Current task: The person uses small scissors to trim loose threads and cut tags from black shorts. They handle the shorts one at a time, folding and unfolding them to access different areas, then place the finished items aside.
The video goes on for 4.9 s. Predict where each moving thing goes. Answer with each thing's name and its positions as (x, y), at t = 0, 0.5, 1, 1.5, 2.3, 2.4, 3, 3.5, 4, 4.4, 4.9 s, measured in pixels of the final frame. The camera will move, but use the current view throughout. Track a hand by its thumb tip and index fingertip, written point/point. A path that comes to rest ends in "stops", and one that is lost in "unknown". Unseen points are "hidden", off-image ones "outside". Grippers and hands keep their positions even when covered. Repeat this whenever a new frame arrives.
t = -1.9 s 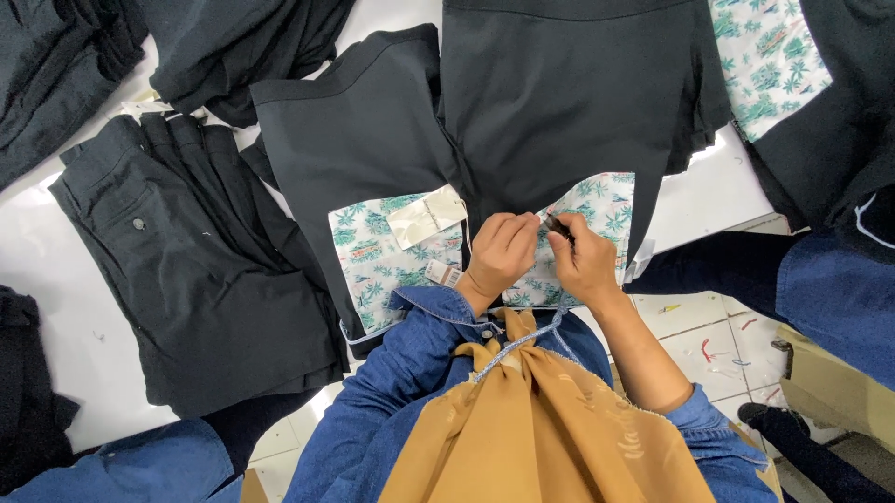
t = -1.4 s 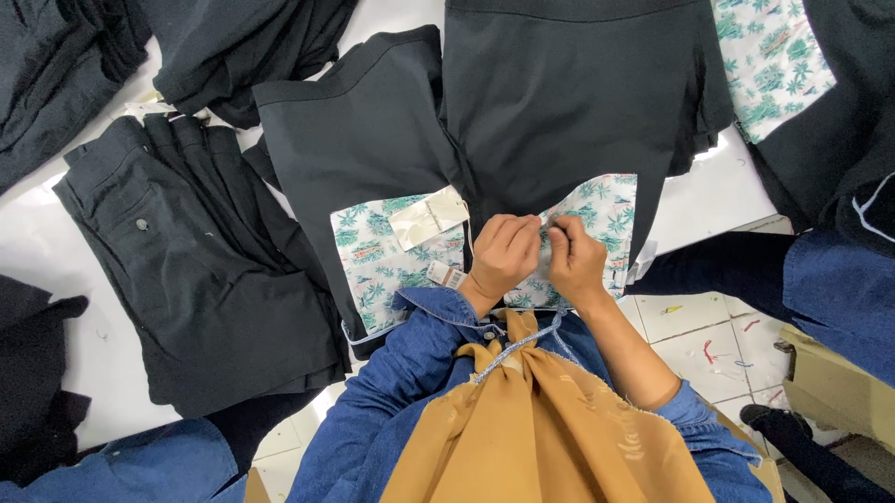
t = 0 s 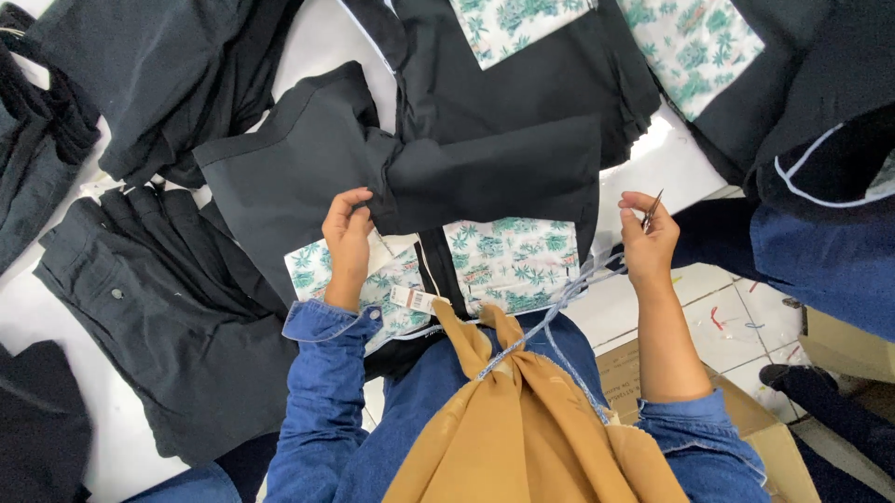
inside-out black shorts with leaf-print pockets: (413, 203) (413, 228) (400, 245) (397, 253) (395, 258) (394, 257) (372, 218) (403, 198) (379, 264) (422, 257) (402, 276)
small thread scissors: (652, 212) (629, 200) (459, 276) (518, 240) (434, 287) (442, 282) (447, 247) hidden hidden hidden hidden
left hand: (362, 208)/(369, 195) (386, 231)/(372, 202) (422, 275)/(392, 231) (418, 292)/(389, 247) (420, 303)/(397, 256) (419, 304)/(397, 258) (359, 209)/(326, 166) (238, 155)/(191, 150) (254, 335)/(261, 336) (282, 352)/(276, 338) (319, 368)/(289, 346)
right hand: (622, 211)/(620, 196) (606, 198)/(611, 194) (422, 272)/(420, 253) (501, 227)/(492, 258) (438, 294)/(444, 277) (441, 291)/(446, 272) (422, 252)/(432, 224) (342, 83)/(381, 69) (458, 241)/(453, 258) (465, 267)/(468, 257) (443, 293)/(433, 283)

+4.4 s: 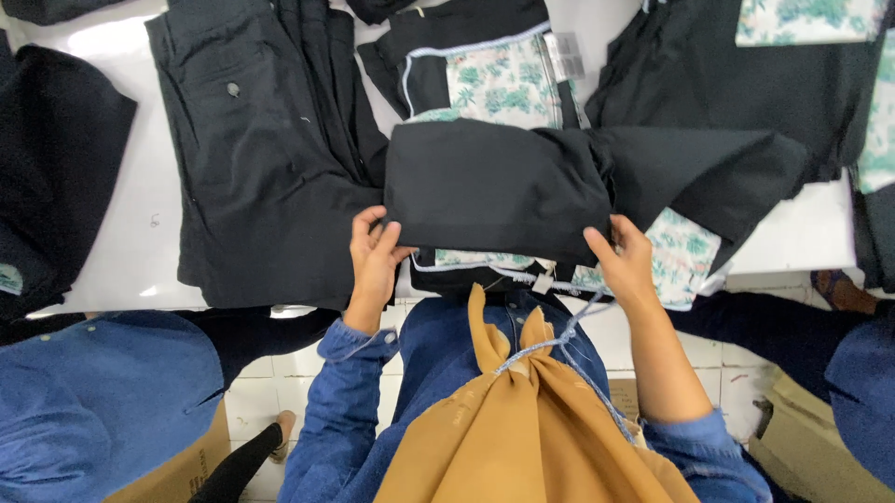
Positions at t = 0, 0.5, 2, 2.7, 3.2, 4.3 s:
inside-out black shorts with leaf-print pockets: (573, 198) (573, 201) (555, 191) (566, 206) (565, 354) (565, 216)
left hand: (384, 226)/(379, 211) (423, 258)/(402, 222) (412, 237)/(420, 262) (436, 261)/(420, 265) (305, 312)/(266, 302) (416, 132)/(434, 101)
right hand: (601, 229)/(604, 222) (592, 240)/(598, 224) (515, 226)/(511, 244) (669, 288)/(697, 280) outside (773, 179)/(770, 189)

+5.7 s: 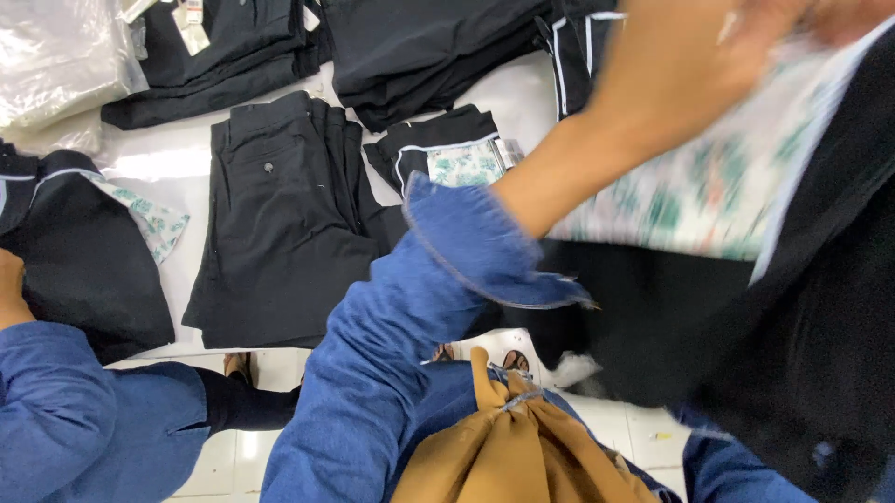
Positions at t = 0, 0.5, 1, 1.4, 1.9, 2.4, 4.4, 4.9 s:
inside-out black shorts with leaf-print pockets: hidden (724, 209) (610, 290) (476, 228) (441, 145) stops
black shorts with hang tags: (282, 224) (282, 224) (282, 224) (282, 224) (282, 224) (279, 233) (546, 208) (536, 215)

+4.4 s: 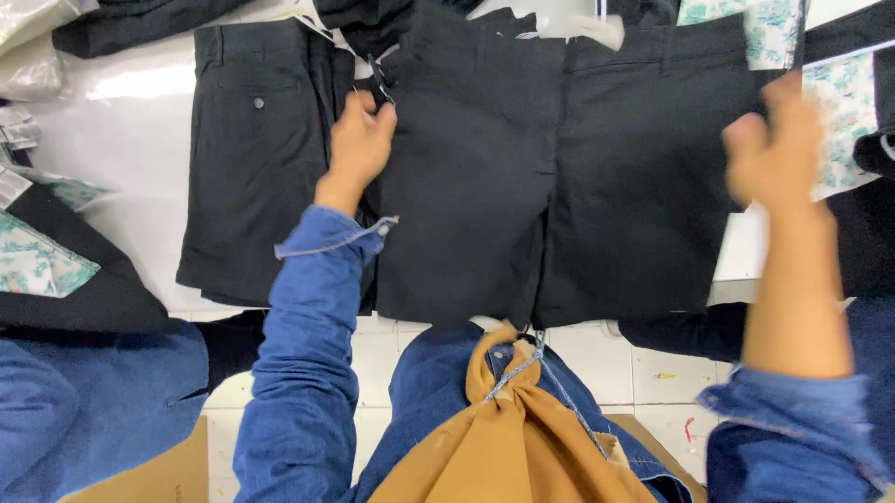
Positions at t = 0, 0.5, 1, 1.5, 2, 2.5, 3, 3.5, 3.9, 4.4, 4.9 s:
small thread scissors: hidden hidden (525, 343) (468, 274) (492, 308) (525, 254) (570, 275) (556, 256) (521, 207) (517, 262) (543, 266)
black shorts with hang tags: (557, 175) (563, 172) (551, 174) (556, 179) (550, 178) (558, 175) (544, 209) (544, 209) (548, 193) (544, 198) (539, 194)
left hand: (390, 110)/(375, 106) (395, 282)/(388, 274) (440, 300)/(441, 298) (436, 306)/(435, 312) (438, 310)/(445, 315) (420, 229)/(397, 216) (398, 221)/(388, 188) (511, 135)/(505, 110) (469, 227)/(476, 229) (485, 252)/(491, 248) (447, 232)/(465, 229)
right hand: (747, 120)/(783, 90) (499, 334)/(510, 337) (527, 358)/(523, 336) (466, 277)/(457, 285) (464, 313)/(471, 288) (508, 247)/(521, 235) (556, 264)/(554, 244) (565, 256)/(550, 242) (522, 207)/(512, 190) (506, 268)/(520, 257) (546, 251)/(519, 256)

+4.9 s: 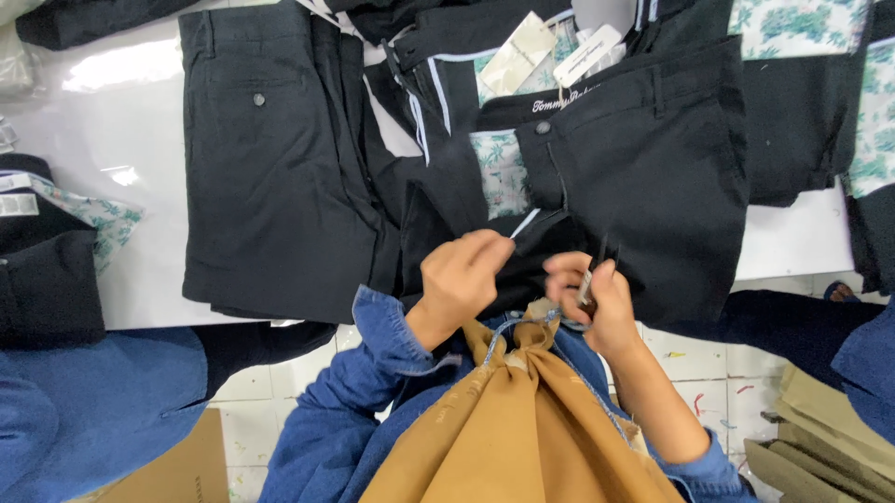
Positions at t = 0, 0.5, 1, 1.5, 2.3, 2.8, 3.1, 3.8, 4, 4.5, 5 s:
small thread scissors: (590, 277) (587, 239) (620, 263) (545, 287) (569, 276) (562, 258) (541, 274) (679, 241) (604, 225) (582, 214) (614, 179)
left hand: (493, 251)/(512, 246) (496, 254)/(488, 234) (524, 281)/(528, 257) (535, 295)/(535, 275) (519, 291)/(525, 268) (514, 294)/(521, 273) (508, 285)/(517, 280) (555, 236)/(561, 224) (575, 235)/(575, 235) (584, 230)/(576, 238) (490, 159)/(484, 163)
right hand: (595, 262)/(562, 264) (543, 237)/(562, 271) (571, 265)/(566, 290) (547, 294)/(562, 271) (565, 285)/(575, 271) (552, 279)/(559, 264) (500, 312)/(524, 227) (675, 263)/(647, 186) (606, 242)/(610, 200) (593, 212)/(596, 197) (799, 106)/(790, 85)

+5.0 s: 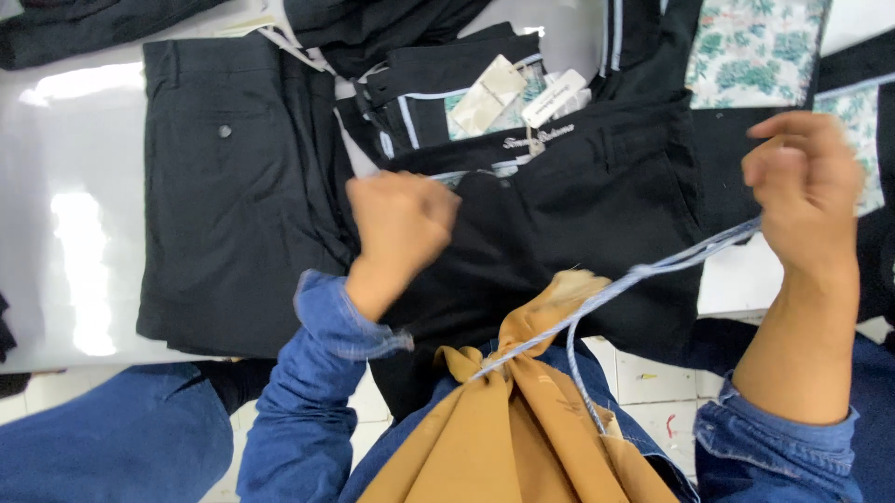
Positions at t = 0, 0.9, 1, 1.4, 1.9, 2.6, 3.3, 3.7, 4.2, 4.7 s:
small thread scissors: (577, 232) (616, 184) (643, 192) (637, 242) (645, 316) (665, 315) (648, 314) (636, 322) stops
black shorts with hang tags: (538, 245) (549, 225) (552, 232) (547, 235) (552, 248) stops
left hand: (456, 209)/(451, 212) (594, 172)/(601, 156) (597, 178)/(610, 164) (590, 239)/(590, 243) (620, 261)/(581, 276) (634, 280)/(588, 283) (630, 282)/(587, 285) (634, 296)/(596, 296) (639, 301)/(599, 296) (641, 301)/(599, 300)
right hand: (746, 174)/(737, 150) (601, 179)/(609, 181) (616, 188)/(619, 190) (594, 241)/(602, 233) (645, 329)/(642, 286) (646, 327)/(621, 302) (645, 333)/(628, 303) (644, 338)/(640, 306) (658, 325)/(648, 309) (654, 335)/(646, 311)

